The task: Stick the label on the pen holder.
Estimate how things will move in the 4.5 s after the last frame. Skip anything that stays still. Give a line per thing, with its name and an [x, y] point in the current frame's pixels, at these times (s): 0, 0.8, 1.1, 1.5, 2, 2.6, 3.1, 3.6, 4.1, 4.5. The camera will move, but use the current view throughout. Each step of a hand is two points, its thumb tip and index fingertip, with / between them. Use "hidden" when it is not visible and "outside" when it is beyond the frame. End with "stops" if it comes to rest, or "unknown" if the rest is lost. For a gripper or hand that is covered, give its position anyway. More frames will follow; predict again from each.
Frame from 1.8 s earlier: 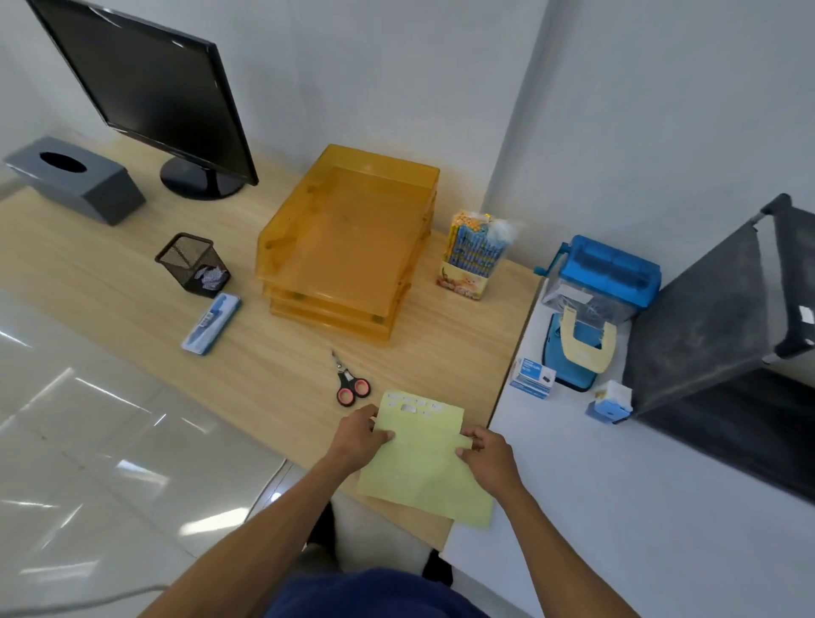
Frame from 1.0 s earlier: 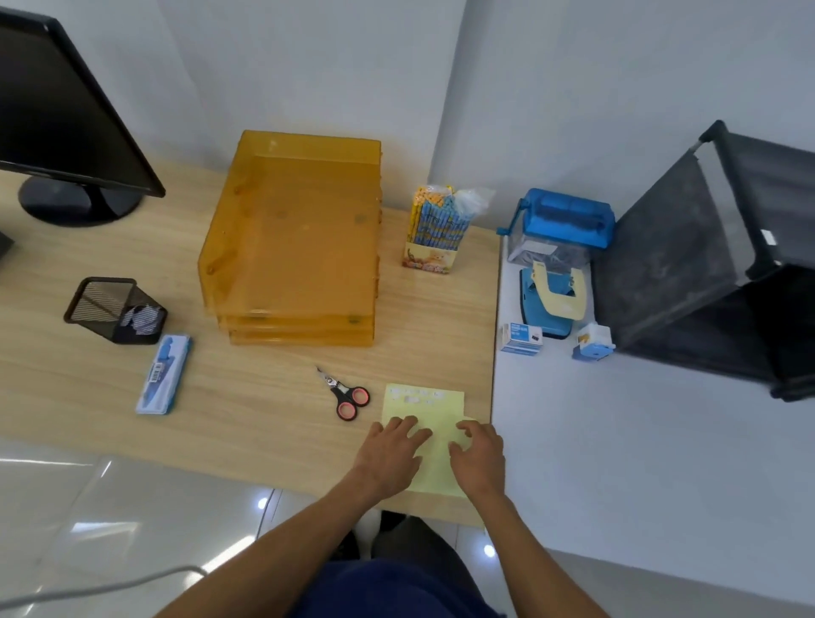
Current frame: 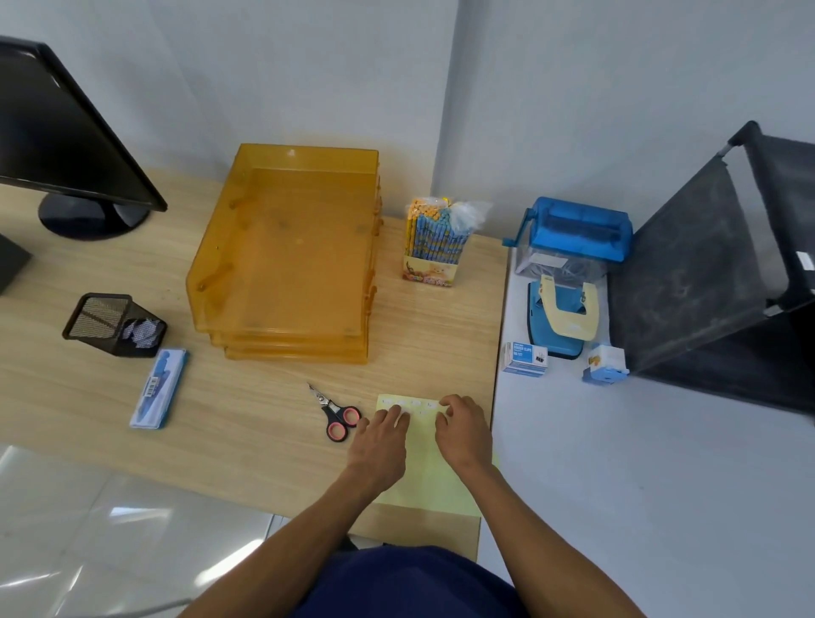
left hand: [397, 438]/[403, 406] [387, 433]/[402, 409] [393, 428]/[408, 397] [393, 432]/[408, 399] [391, 433]/[409, 399] [390, 432]/[410, 399] [391, 432]/[412, 398] [392, 433]/[412, 397] [392, 430]/[411, 399] [406, 405]/[408, 402]
right hand: [443, 410]/[442, 398] [421, 407]/[417, 399] [431, 410]/[430, 397] [437, 408]/[438, 401] [431, 414]/[429, 405] [429, 414]/[428, 409] [431, 411]/[430, 407] [424, 415]/[422, 413] [423, 415]/[419, 403] [420, 404]/[418, 396]

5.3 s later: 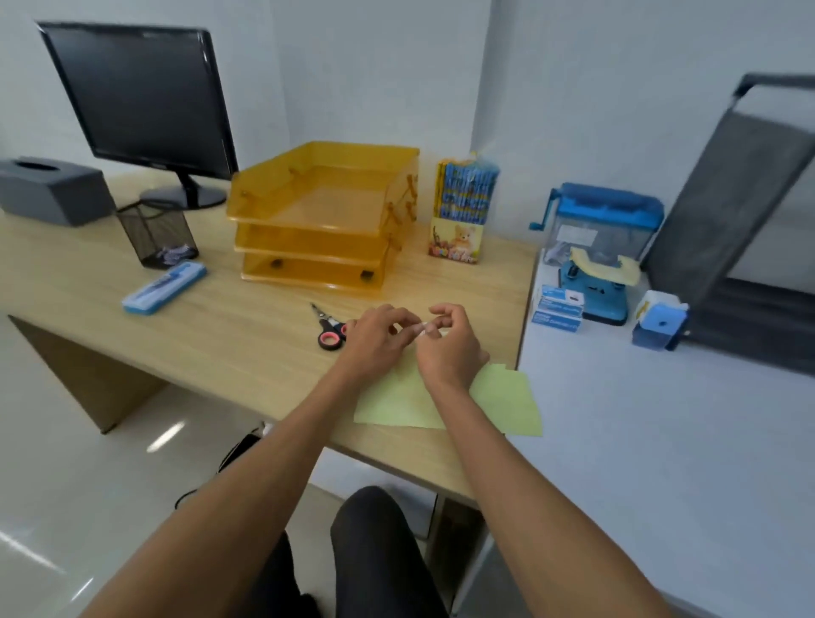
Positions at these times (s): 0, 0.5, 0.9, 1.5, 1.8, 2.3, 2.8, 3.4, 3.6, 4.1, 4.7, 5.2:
teddy-bear pen holder with wrapped pencils: [461, 213] [461, 213] [461, 213] [461, 213] [461, 213] [461, 213] [461, 213] [462, 206] [463, 218] [463, 235] [459, 243] [455, 260]
small white label: [425, 327] [426, 328] [436, 308] [429, 288] [416, 269] [448, 275] [463, 274] [472, 273] [482, 266] [494, 249] [499, 251] [489, 259]
left hand: [424, 323]/[423, 326] [418, 320]/[420, 323] [422, 317]/[427, 299] [415, 286]/[426, 287] [411, 269]/[422, 265] [440, 243]/[440, 247] [484, 201]/[422, 170] [487, 207]/[427, 179] [485, 217]/[439, 183] [481, 241]/[450, 201] [478, 247]/[454, 232] [467, 238]/[458, 260]
right hand: [434, 327]/[432, 310] [437, 326]/[436, 311] [445, 309]/[448, 298] [428, 286]/[434, 270] [419, 266]/[422, 252] [454, 275]/[456, 262] [473, 274]/[471, 258] [481, 275]/[487, 256] [488, 269]/[494, 250] [507, 252]/[513, 234] [505, 252]/[510, 238] [497, 258]/[498, 247]

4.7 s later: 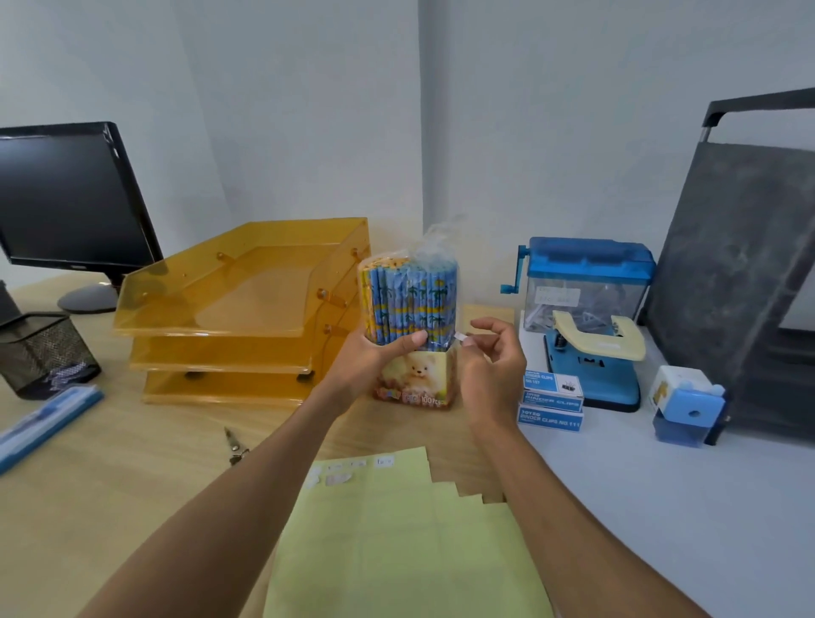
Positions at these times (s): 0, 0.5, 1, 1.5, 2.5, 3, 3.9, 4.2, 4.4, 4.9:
teddy-bear pen holder with wrapped pencils: [411, 330] [411, 350] [409, 355] stops
small white label: [461, 338] [450, 349] [442, 365] [424, 346] [409, 370] stops
left hand: [431, 338]/[406, 316] [420, 324]/[415, 349] [416, 331]/[397, 354] [422, 340]/[418, 348] [396, 351]/[398, 329] [408, 362]/[405, 340] [408, 363]/[403, 345] stops
right hand: [467, 339]/[471, 322] [459, 348]/[458, 334] [445, 363]/[439, 345] [429, 344]/[435, 324] [413, 366]/[412, 371] [407, 364]/[411, 375] [415, 360]/[420, 349] [413, 359]/[418, 367] [412, 360]/[426, 366] [408, 363]/[423, 368]

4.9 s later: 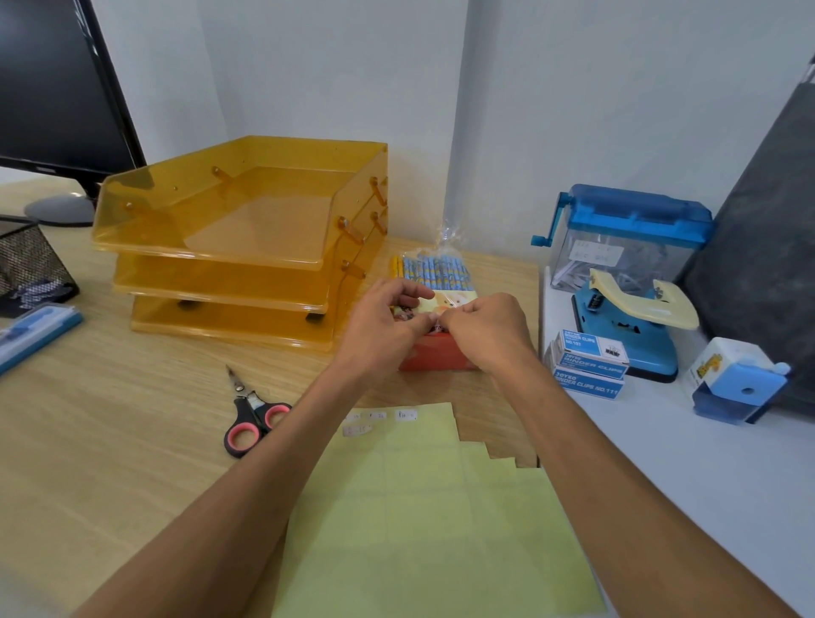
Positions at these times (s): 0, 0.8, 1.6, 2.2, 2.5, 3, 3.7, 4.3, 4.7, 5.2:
teddy-bear pen holder with wrapped pencils: [436, 306] [436, 306] [436, 306] [436, 307] [437, 307] [438, 302] [461, 240] [415, 232] [198, 252] [104, 305]
small white label: [438, 322] [441, 324] [440, 324] [440, 324] [440, 324] [440, 324] [452, 316] [402, 337] [175, 377] [61, 412]
left hand: [436, 312]/[433, 294] [439, 313]/[436, 293] [435, 311]/[430, 290] [439, 311]/[428, 287] [414, 300]/[411, 279] [416, 289]/[419, 291] [438, 270]/[416, 228] [408, 202]/[377, 168] [111, 228]/[121, 193] [25, 298]/[20, 259]
right hand: [435, 312]/[447, 318] [447, 308]/[466, 293] [454, 310]/[462, 297] [451, 312]/[455, 305] [469, 308]/[475, 294] [455, 300]/[463, 306] [487, 250]/[512, 244] [432, 251]/[461, 213] [159, 284]/[237, 221] [42, 353]/[145, 291]

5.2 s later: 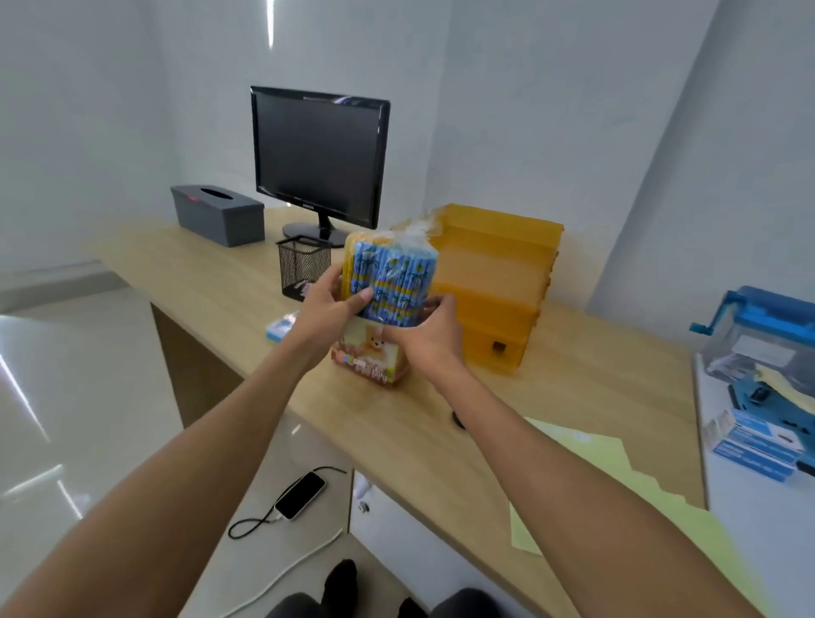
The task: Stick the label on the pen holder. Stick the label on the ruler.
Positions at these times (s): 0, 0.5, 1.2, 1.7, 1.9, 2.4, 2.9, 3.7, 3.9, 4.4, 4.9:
small white label: [579, 428] [579, 428] [579, 428] [579, 428] [579, 428] [579, 428] [579, 428] [575, 428] [574, 426] [571, 420] [571, 398]
left hand: [369, 294]/[368, 271] [364, 306]/[361, 264] [384, 290]/[357, 244] [530, 372]/[545, 354] [547, 424]/[558, 408] [562, 421]/[567, 409] [564, 423]/[555, 412] [566, 424]/[557, 409] [565, 423]/[556, 409] [565, 423]/[556, 404] [554, 393]/[552, 397]
right hand: [372, 328]/[423, 304] [360, 327]/[420, 292] [426, 325]/[468, 287] [558, 364]/[556, 359] [593, 400]/[575, 389] [593, 421]/[577, 410] [568, 425]/[565, 425] [564, 424]/[566, 425] [567, 422]/[565, 425] [571, 415]/[569, 417] [566, 391]/[567, 393]

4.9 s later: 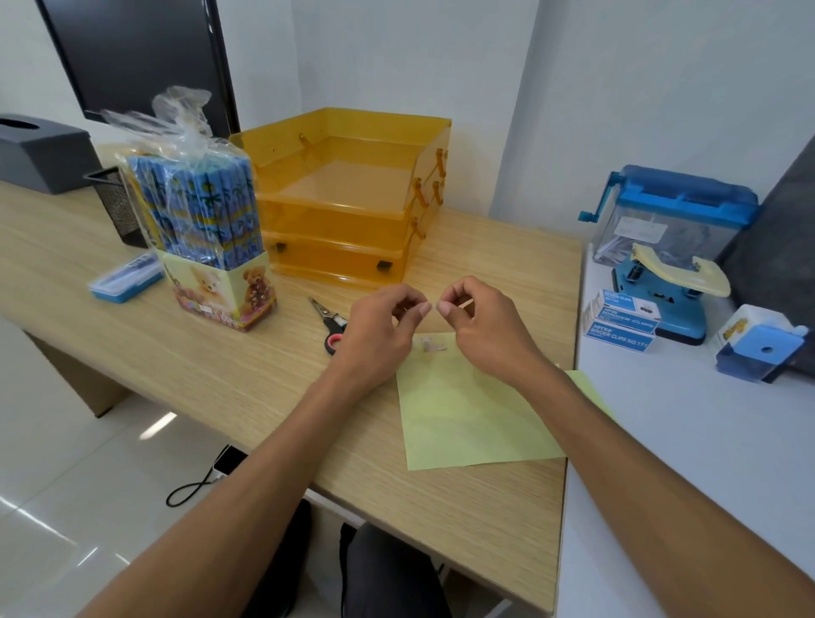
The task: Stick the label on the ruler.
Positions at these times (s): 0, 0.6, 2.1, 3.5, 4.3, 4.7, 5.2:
small white label: [433, 306] [384, 313] [155, 324] [399, 267] [476, 261] [462, 280] [454, 287]
flat blue ruler case: [127, 276] [127, 276] [123, 287] [346, 300] [445, 284] [439, 284] [442, 290]
left hand: [426, 303]/[426, 308] [368, 311]/[379, 305] [124, 301]/[104, 276] [345, 266]/[326, 284] [447, 273]/[455, 248] [445, 275]/[442, 264] [449, 285]/[447, 268]
right hand: [438, 299]/[439, 301] [390, 303]/[384, 292] [180, 321]/[164, 315] [408, 266]/[405, 253] [485, 261]/[477, 246] [471, 281]/[467, 276] [464, 287]/[459, 273]

